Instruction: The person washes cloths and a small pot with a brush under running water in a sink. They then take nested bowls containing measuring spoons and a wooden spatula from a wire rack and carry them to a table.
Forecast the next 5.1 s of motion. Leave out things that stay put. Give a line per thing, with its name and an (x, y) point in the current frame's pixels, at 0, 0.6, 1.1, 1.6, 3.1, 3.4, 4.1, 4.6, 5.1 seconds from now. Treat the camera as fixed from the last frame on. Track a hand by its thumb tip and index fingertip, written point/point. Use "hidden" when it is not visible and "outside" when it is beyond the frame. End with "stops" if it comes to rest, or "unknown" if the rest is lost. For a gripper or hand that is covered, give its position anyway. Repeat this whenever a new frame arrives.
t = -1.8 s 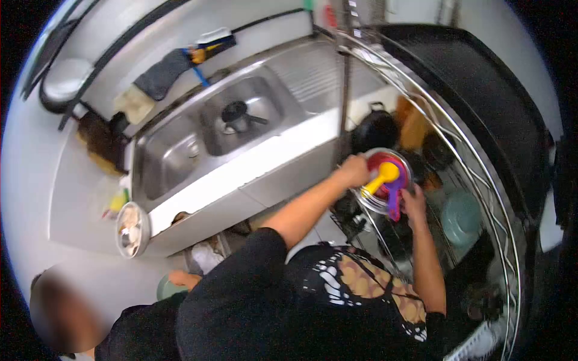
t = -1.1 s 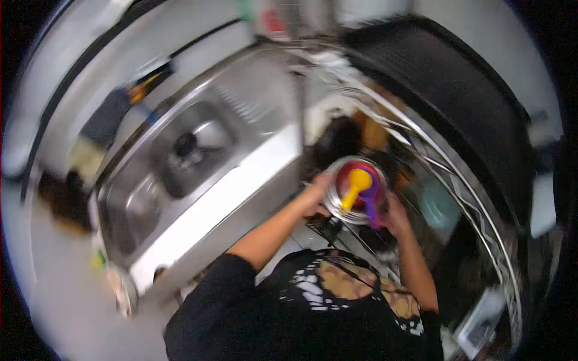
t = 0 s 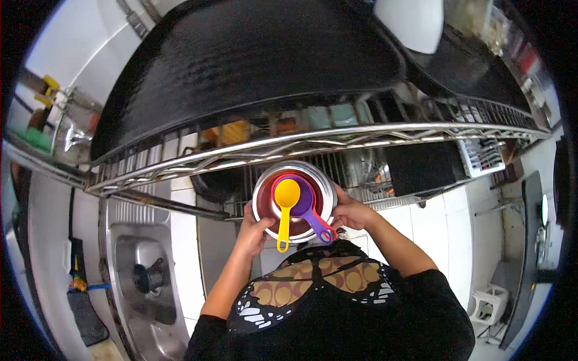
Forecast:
red-lined bowl with colorful measuring spoons: (291, 200) (360, 177) (363, 172) (346, 182) (381, 188) (385, 188) (416, 225) (435, 268) (458, 292)
stack of nested steel bowls: (294, 201) (360, 180) (362, 175) (345, 183) (380, 190) (383, 190) (413, 225) (431, 268) (454, 291)
wooden spatula: hidden (297, 167) (297, 167) (297, 167) (242, 153) (290, 145) (348, 157) (399, 172) (429, 166)
left hand: (273, 221)/(260, 200) (343, 179)/(338, 173) (347, 176)/(342, 169) (338, 179)/(318, 178) (244, 173)/(240, 164) (267, 167)/(267, 156) (318, 156)/(324, 148) (381, 167)/(378, 161) (420, 159)/(417, 153)
right hand: (333, 214)/(327, 183) (387, 200)/(390, 175) (389, 186)/(379, 172) (361, 184)/(349, 189) (385, 209)/(377, 202) (386, 210)/(379, 202) (409, 245)/(406, 233) (423, 281)/(425, 271) (449, 300)/(452, 290)

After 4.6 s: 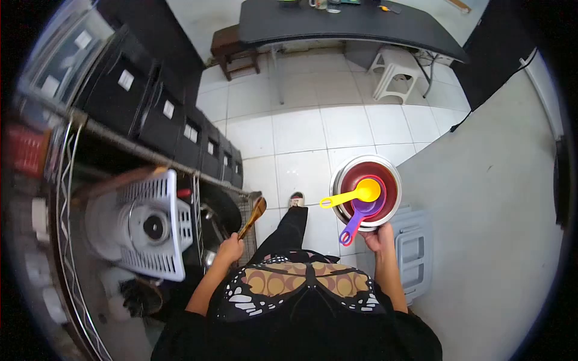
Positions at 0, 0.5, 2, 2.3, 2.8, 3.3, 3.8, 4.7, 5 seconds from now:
red-lined bowl with colorful measuring spoons: (367, 191) (402, 146) (471, 104) (487, 110) (503, 116) (506, 115) (505, 100) (511, 85) (509, 86)
stack of nested steel bowls: (366, 193) (400, 147) (469, 104) (486, 111) (502, 116) (505, 116) (504, 99) (511, 86) (509, 86)
wooden spatula: (250, 220) (249, 165) (390, 77) (426, 84) (462, 83) (473, 84) (464, 72) (497, 81) (497, 86)
left hand: (242, 241)/(236, 240) (241, 173)/(235, 175) (387, 69)/(384, 69) (424, 75)/(422, 75) (461, 73)/(459, 73) (473, 77)/(471, 76) (476, 82)/(474, 78) (510, 95)/(509, 87) (519, 126)/(517, 121)
right hand: (379, 211)/(367, 206) (409, 165)/(398, 157) (470, 111)/(466, 106) (487, 117)/(483, 113) (501, 118)/(499, 116) (506, 120)/(503, 117) (509, 105)/(506, 104) (511, 90)/(508, 90) (512, 92)/(508, 92)

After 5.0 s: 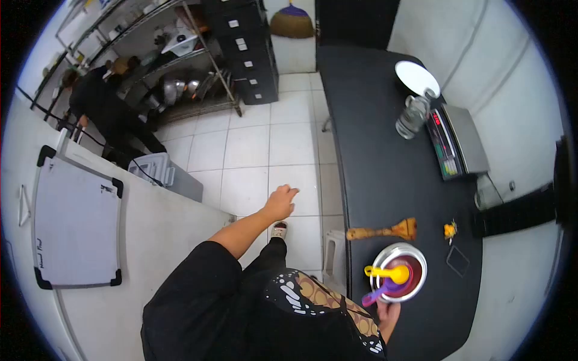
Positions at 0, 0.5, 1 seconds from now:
red-lined bowl with colorful measuring spoons: (399, 273) (392, 251) hidden
stack of nested steel bowls: (398, 273) (388, 248) hidden
left hand: (292, 205)/(297, 191) (223, 171)/(222, 167) (216, 140)/(214, 140)
right hand: (392, 292)/(392, 285) (393, 220)/(399, 219) (337, 37)/(334, 34)

